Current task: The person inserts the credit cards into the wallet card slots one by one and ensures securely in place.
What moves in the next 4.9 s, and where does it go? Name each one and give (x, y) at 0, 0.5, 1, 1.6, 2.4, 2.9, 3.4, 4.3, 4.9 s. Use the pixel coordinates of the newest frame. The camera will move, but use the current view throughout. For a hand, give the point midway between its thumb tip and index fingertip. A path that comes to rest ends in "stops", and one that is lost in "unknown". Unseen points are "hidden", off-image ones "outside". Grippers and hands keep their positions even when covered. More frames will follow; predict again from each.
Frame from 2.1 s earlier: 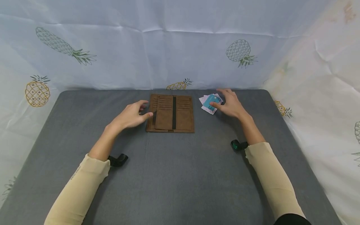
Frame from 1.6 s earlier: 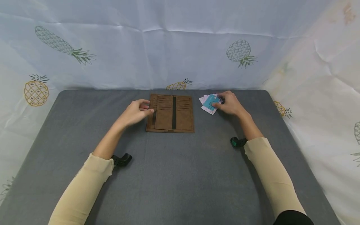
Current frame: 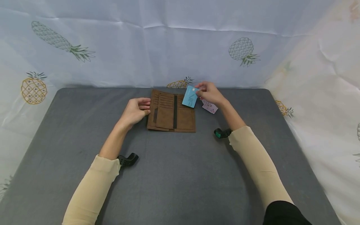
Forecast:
blue credit card: (191, 97) (186, 100) (186, 103) (185, 106) (184, 108) stops
right hand: (196, 89) (190, 92) (188, 95) (187, 101) (187, 107) (187, 107) (187, 109) (214, 99) (217, 102)

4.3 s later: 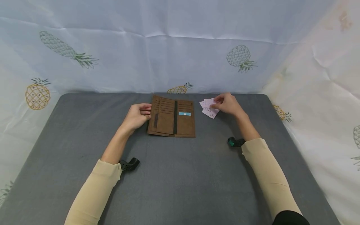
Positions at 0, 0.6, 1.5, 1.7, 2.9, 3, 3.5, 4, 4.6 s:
pink credit card: (212, 106) (213, 107) (200, 98) (192, 96) (169, 103) (169, 104) (168, 106) (167, 109) (167, 111)
right hand: (213, 104) (216, 107) (206, 92) (198, 89) (173, 97) (173, 97) (171, 100) (170, 105) (168, 111)

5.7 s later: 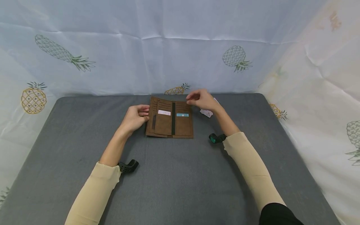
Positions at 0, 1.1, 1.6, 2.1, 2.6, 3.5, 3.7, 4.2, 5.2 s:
pink credit card: hidden (209, 105) (207, 104) (194, 100) (186, 103) (184, 107) (183, 109) stops
right hand: (187, 101) (212, 106) (212, 98) (199, 94) (190, 96) (185, 103) (184, 106) (183, 109) (195, 102)

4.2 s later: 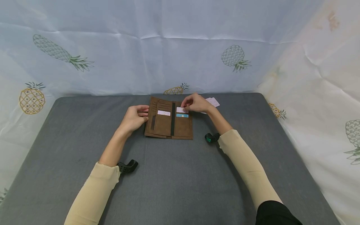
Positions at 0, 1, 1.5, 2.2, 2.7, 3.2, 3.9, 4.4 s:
pink credit card: hidden hidden (207, 107) (206, 107) (202, 103) (182, 98) (166, 100) (164, 102)
right hand: (182, 109) (194, 102) (208, 101) (211, 104) (206, 97) (187, 92) (170, 94) (168, 96)

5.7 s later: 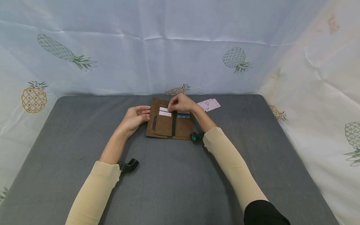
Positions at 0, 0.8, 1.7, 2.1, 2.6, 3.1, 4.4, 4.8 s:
pink credit card: hidden hidden (210, 104) (210, 104) (209, 100) (193, 98) (186, 102) (186, 103)
right hand: (168, 109) (185, 102) (216, 101) (214, 105) (215, 96) (200, 95) (190, 100) (190, 99)

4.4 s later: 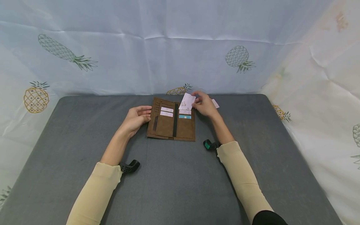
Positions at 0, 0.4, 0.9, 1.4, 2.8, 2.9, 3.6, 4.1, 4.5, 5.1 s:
pink credit card: (187, 102) (187, 103) (186, 105) (186, 107) stops
pink credit card: (214, 104) (214, 104) (214, 104) (214, 104) (214, 104) (214, 104) (209, 105) (209, 103) (201, 98) (177, 96)
right hand: (192, 100) (192, 99) (189, 102) (188, 106) (211, 99) (213, 99) (213, 102) (215, 98) (206, 92) (181, 89)

